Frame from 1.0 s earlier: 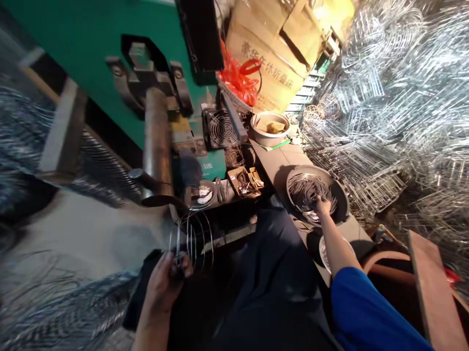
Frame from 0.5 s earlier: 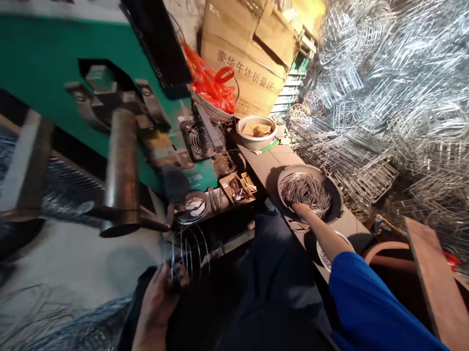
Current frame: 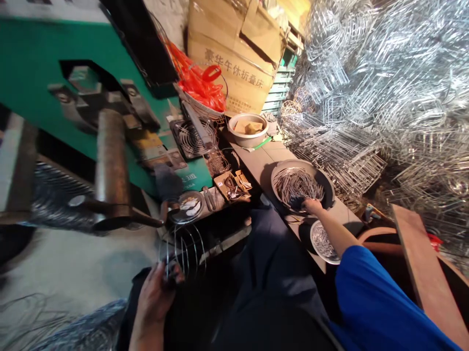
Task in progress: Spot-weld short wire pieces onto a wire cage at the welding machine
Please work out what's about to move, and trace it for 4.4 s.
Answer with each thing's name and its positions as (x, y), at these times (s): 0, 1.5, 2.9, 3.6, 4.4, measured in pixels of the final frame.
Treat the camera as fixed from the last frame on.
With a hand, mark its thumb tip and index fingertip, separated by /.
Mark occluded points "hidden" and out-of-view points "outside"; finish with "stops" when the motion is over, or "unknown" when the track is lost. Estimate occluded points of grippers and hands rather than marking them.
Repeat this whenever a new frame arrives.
round wire cage: (183, 252) (166, 265) (136, 277) (150, 253) (149, 249)
U-shaped wire piece: hidden hidden (201, 235) (186, 234) (185, 223)
left hand: (170, 262)/(171, 264) (168, 285)/(162, 274) (150, 294)/(127, 274) (164, 272)/(143, 257) (160, 260)/(140, 247)
right hand: (303, 210)/(303, 207) (318, 173)/(315, 177) (212, 224)/(231, 229) (193, 223)/(216, 221) (193, 212)/(214, 211)

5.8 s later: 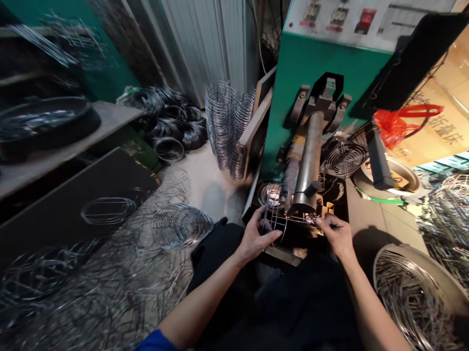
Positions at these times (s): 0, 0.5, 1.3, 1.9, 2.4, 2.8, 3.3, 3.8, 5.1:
round wire cage: (274, 217) (271, 217) (274, 219) (273, 230) (270, 230) (272, 229) (274, 227) (272, 228) (269, 235)
U-shaped wire piece: (297, 219) (305, 220) (306, 222) (307, 244) (301, 232) (303, 226) (300, 223) (303, 230) (299, 244)
U-shaped wire piece: hidden hidden hidden (324, 230) (302, 245) (303, 238) (302, 232) stops
left hand: (281, 232)/(269, 206) (281, 232)/(269, 206) (283, 231)/(267, 205) (278, 255)/(264, 227) (274, 258)/(261, 229) (277, 252)/(262, 224) (278, 246)/(263, 218) (279, 251)/(265, 224) (268, 243)/(259, 220)
right hand: (317, 218)/(331, 233) (344, 229)/(345, 229) unknown

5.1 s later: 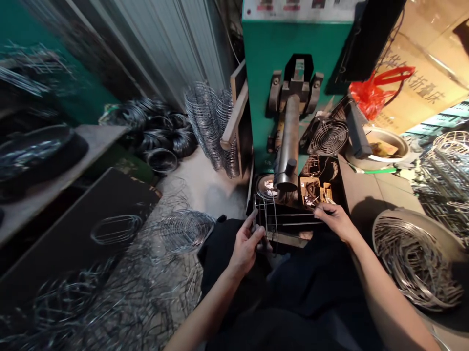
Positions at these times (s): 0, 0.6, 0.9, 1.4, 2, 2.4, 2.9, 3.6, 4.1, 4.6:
round wire cage: (266, 220) (269, 217) (270, 215) (270, 210) (270, 213) (270, 206) (270, 205) (289, 302) (283, 296) (282, 297)
U-shaped wire piece: (295, 223) (293, 213) (294, 211) (296, 210) (293, 211) (292, 206) (292, 203) (284, 232) (286, 222) (284, 206)
U-shaped wire piece: (295, 214) (293, 204) (294, 204) (296, 203) (293, 205) (292, 200) (291, 198) (286, 234) (288, 223) (285, 208)
left hand: (264, 227)/(255, 210) (266, 217)/(257, 201) (267, 213)/(258, 198) (266, 213)/(258, 199) (264, 211)/(258, 197) (263, 205)/(257, 193) (264, 201)/(259, 190) (268, 242)/(268, 228) (270, 228)/(273, 221) (267, 211)/(269, 211)
right hand: (314, 209)/(318, 219) (306, 199)/(318, 207) (307, 197)/(320, 204) (313, 196)/(322, 201) (306, 202)/(316, 212) (305, 196)/(313, 205) (304, 193)/(312, 202) (291, 235)/(295, 242) (299, 229)/(294, 222) (294, 213)/(288, 211)

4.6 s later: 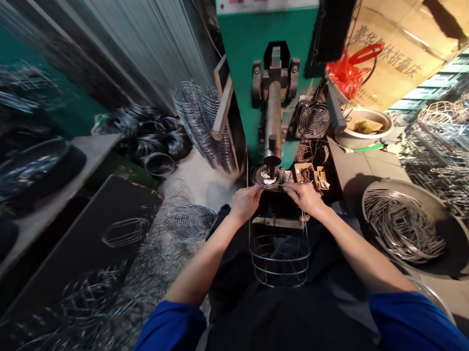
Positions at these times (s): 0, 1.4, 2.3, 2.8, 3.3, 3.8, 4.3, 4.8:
round wire cage: (280, 259) (285, 260) (290, 259) (281, 236) (275, 220) (262, 209) (256, 206) (255, 207)
U-shaped wire piece: (276, 185) (272, 179) (274, 183) (293, 196) (313, 210) (294, 202) (286, 197) (275, 195)
U-shaped wire piece: (277, 186) (273, 180) (276, 184) (293, 204) (311, 226) (294, 210) (286, 206) (275, 205)
left hand: (261, 190)/(263, 192) (257, 186)/(259, 191) (259, 187)/(261, 191) (255, 237)/(260, 225) (276, 235)/(264, 224) (271, 227)/(258, 218) (267, 223)/(254, 215) (264, 222)/(251, 212)
right hand: (285, 190)/(280, 190) (281, 182)/(280, 186) (287, 187)/(293, 197) (311, 200)/(306, 194) (401, 298)/(402, 306) (393, 298)/(393, 303) (370, 228)/(371, 228) (284, 203)/(278, 202)

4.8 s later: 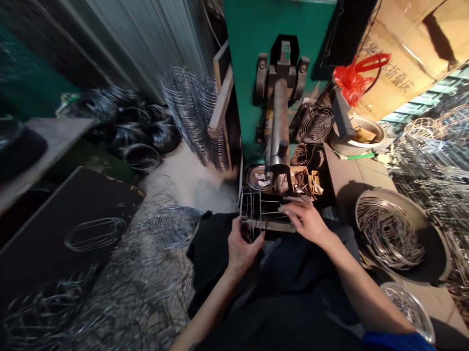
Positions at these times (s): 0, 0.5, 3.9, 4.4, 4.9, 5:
round wire cage: (253, 214) (245, 210) (261, 260) (253, 240) (245, 222) (242, 220)
U-shaped wire piece: (275, 203) (266, 197) (298, 258) (285, 227) (273, 208) (273, 208)
U-shaped wire piece: (275, 214) (267, 208) (300, 269) (288, 238) (275, 219) (274, 217)
left hand: (263, 232)/(248, 221) (256, 226)/(242, 216) (271, 303)/(266, 279) (249, 248)/(252, 238) (242, 230)/(242, 221) (243, 229)/(242, 220)

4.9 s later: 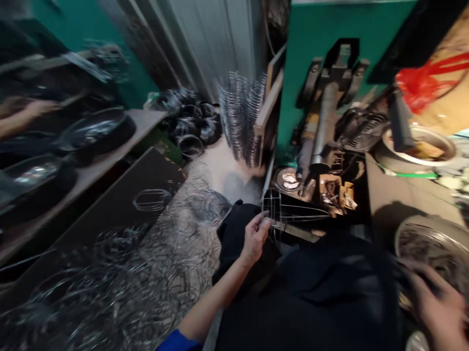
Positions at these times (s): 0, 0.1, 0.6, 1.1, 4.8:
round wire cage: (272, 214) (270, 212) (275, 211) (274, 197) hidden
U-shaped wire piece: (302, 207) (301, 206) (299, 203) (298, 190) hidden
U-shaped wire piece: (302, 217) (301, 215) (298, 213) (297, 201) hidden
left hand: (270, 220)/(268, 213) (270, 219)/(269, 212) (274, 214)/(273, 209) (271, 203)/(270, 198) unknown
right hand: (406, 262)/(399, 264) (371, 244)/(363, 242) (319, 216)/(307, 208) (315, 201)/(308, 200) (422, 278)/(423, 277)

